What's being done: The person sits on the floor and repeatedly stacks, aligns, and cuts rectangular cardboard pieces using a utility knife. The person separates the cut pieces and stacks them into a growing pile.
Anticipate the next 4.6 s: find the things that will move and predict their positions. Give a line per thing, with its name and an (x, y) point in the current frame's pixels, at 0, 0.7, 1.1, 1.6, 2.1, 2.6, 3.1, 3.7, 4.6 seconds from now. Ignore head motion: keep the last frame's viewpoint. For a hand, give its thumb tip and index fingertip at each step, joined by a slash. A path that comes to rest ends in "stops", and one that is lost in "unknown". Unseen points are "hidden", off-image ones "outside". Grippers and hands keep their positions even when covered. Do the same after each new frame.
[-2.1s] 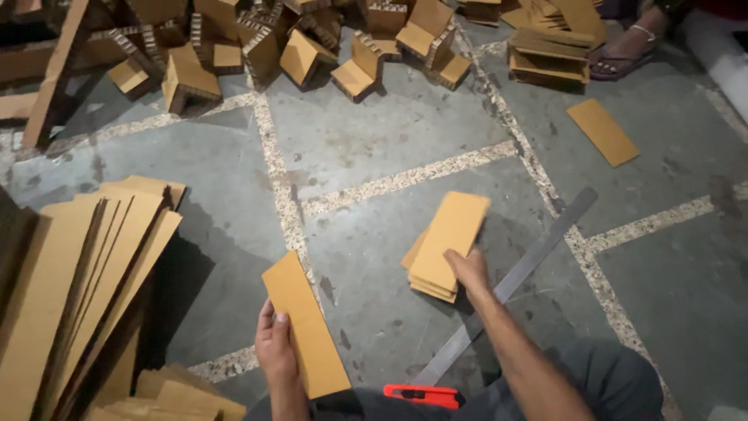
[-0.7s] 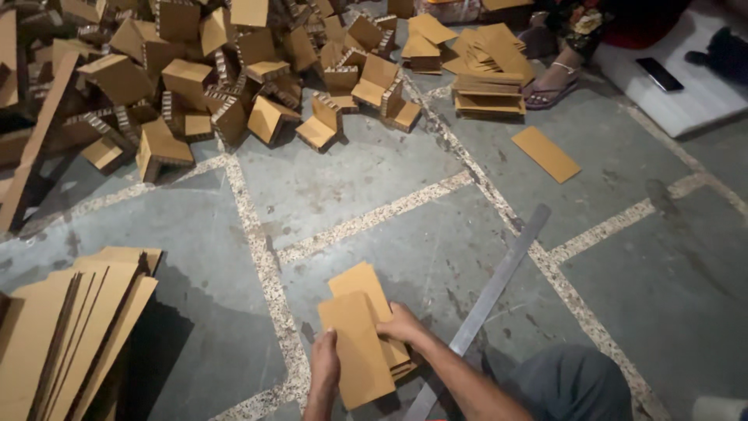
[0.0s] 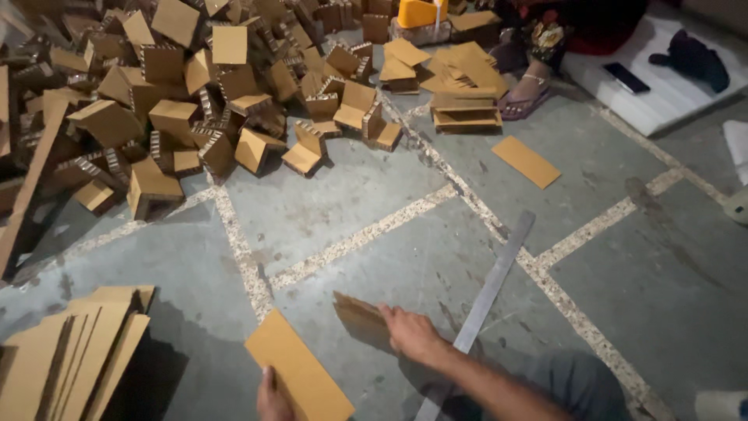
rectangular cardboard template piece: (299, 368) (346, 348) (384, 349) (375, 375) stops
bunch of small cardboard rectangles: (372, 325) (461, 150) stops
left hand: (264, 363)/(283, 352) (323, 354)/(330, 351) outside/(248, 419) outside outside outside outside outside outside
right hand: (395, 334)/(386, 301) (417, 297)/(414, 276) (383, 350)/(380, 332) (354, 368)/(345, 333) outside outside outside outside outside

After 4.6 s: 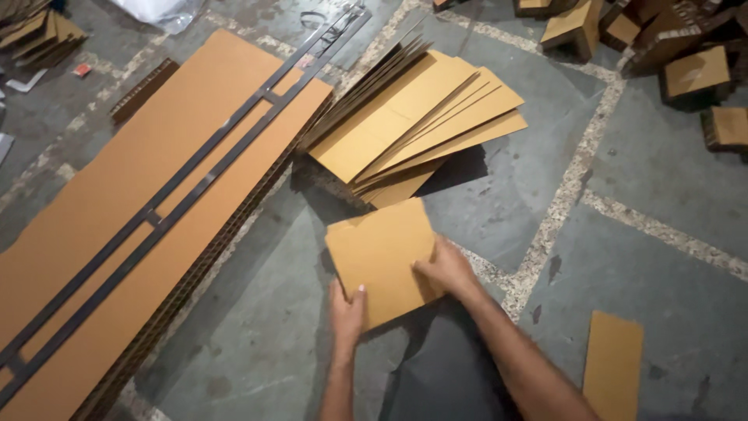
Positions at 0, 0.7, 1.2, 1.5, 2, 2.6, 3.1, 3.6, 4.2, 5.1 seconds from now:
stack of square cardboard sheets: (383, 262) (347, 290) (583, 298) (589, 312) (576, 313) (596, 322) (594, 322) (606, 319) (604, 327) (581, 327)
left hand: (359, 287)/(343, 272) (324, 325)/(293, 298) (532, 322)/(517, 276) (565, 317)/(565, 280) (553, 313)/(552, 288) (555, 322)/(549, 277) (564, 331)/(551, 268) (579, 317)/(552, 260) (567, 317)/(549, 258) (553, 310)/(547, 261)
right hand: (416, 262)/(426, 236) (392, 296)/(406, 253) (606, 332)/(626, 301) (610, 342)/(642, 321) (598, 352)/(617, 328) (714, 358)/(706, 337) (630, 352)/(647, 330) (634, 354)/(642, 335) (652, 341)/(651, 331) outside

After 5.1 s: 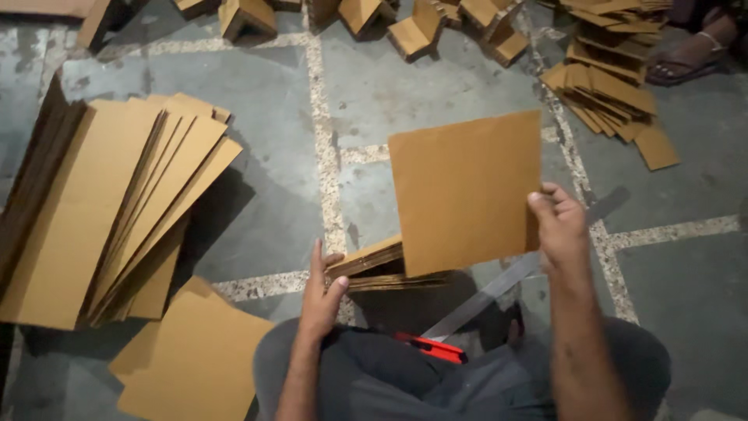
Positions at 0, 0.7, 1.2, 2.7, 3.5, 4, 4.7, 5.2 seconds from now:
stack of square cardboard sheets: (383, 267) (385, 238) (382, 235) (400, 254) (416, 271) (416, 274) (412, 270) (427, 276)
single square cardboard sheet: (467, 193) (546, 146) (397, 251) hidden hidden hidden hidden hidden
left hand: (344, 278)/(318, 238) (337, 244)/(333, 239) (315, 222)/(332, 232) (363, 280)/(349, 255) (364, 277)/(360, 256) (364, 295)/(354, 271) (351, 286)/(348, 270) (365, 290)/(355, 270)
right hand: (535, 194)/(532, 185) (557, 207)/(575, 188) (453, 250)/(456, 237) (432, 272)/(429, 253) (467, 275)/(469, 257) (551, 274)/(550, 268) (551, 278)/(547, 264) (501, 286)/(499, 270)

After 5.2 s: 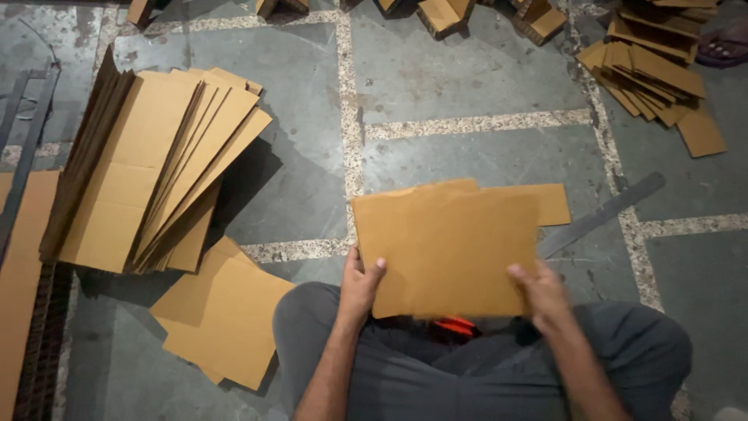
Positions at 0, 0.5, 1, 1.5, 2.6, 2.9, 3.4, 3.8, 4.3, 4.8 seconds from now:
stack of square cardboard sheets: (444, 250) (441, 254) (446, 254) (443, 249) (438, 245) (439, 245) (441, 243) (467, 227) (442, 254) (450, 244)
left hand: (381, 258)/(374, 239) (374, 257)/(373, 235) (389, 258)/(382, 239) (375, 254)/(373, 237) (377, 253)/(370, 233) (375, 251)/(369, 232) (377, 257)/(366, 235) (365, 250)/(352, 232) (374, 254)/(368, 234) (368, 248)/(366, 235)
right hand: (519, 266)/(519, 251) (506, 267)/(500, 255) (521, 265)/(515, 256) (509, 270)/(502, 260) (497, 267)/(487, 259) (499, 264)/(491, 255) (500, 267)/(493, 254) (559, 255)/(557, 236) (504, 269)/(497, 253) (523, 263)/(520, 249)

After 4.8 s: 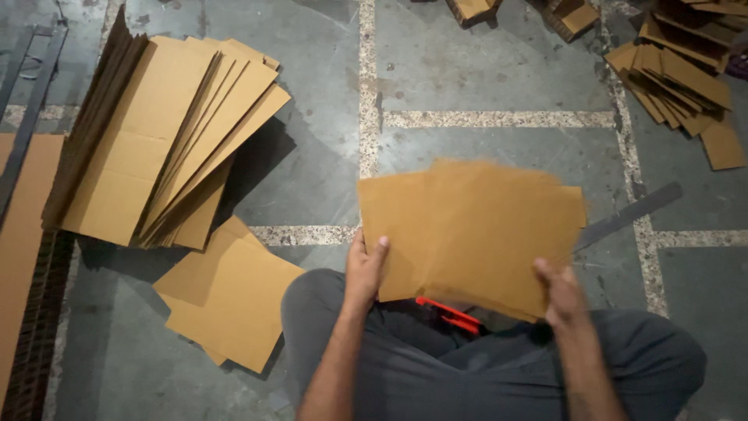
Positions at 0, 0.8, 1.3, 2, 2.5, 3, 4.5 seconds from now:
stack of square cardboard sheets: (467, 239) (465, 236) (460, 242) (472, 228) (499, 222) (466, 234) (452, 213)
left hand: (386, 238)/(383, 224) (380, 240)/(375, 222) (384, 242)/(383, 224) (379, 235)/(376, 218) (378, 235)/(384, 227) (398, 242)/(397, 218) (427, 228)/(401, 187)
right hand: (539, 263)/(536, 249) (543, 262)/(538, 250) (526, 264)/(519, 251) (551, 259)/(544, 242) (564, 257)/(552, 244) (512, 264)/(508, 245) (492, 241)/(499, 211)

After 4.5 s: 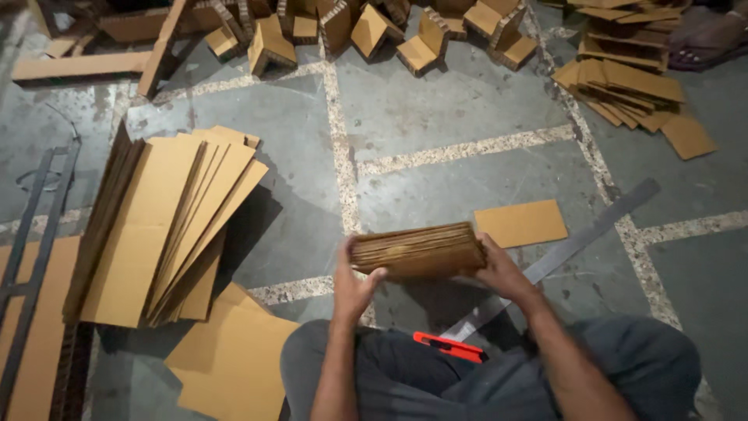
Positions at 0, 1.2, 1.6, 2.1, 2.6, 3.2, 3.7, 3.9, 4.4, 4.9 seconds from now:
stack of square cardboard sheets: (416, 253) (426, 249) (426, 243) (427, 251) (428, 247) (427, 255) (430, 251) (431, 248) (413, 242) (409, 234)
left hand: (391, 272)/(362, 238) (373, 247)/(382, 244) (367, 247)/(382, 246) (370, 244)/(387, 246) (386, 260)/(386, 249) (376, 256)/(381, 250) (395, 276)/(380, 251) (409, 273)/(390, 242) (402, 237)/(401, 233) (398, 229)/(395, 220)
right hand: (462, 272)/(463, 243) (455, 266)/(461, 241) (453, 265)/(453, 253) (453, 266)/(451, 252) (452, 266)/(452, 251) (453, 267)/(452, 258) (449, 270)/(449, 255) (440, 276)/(438, 258) (469, 246)/(468, 241) (447, 248)/(461, 218)

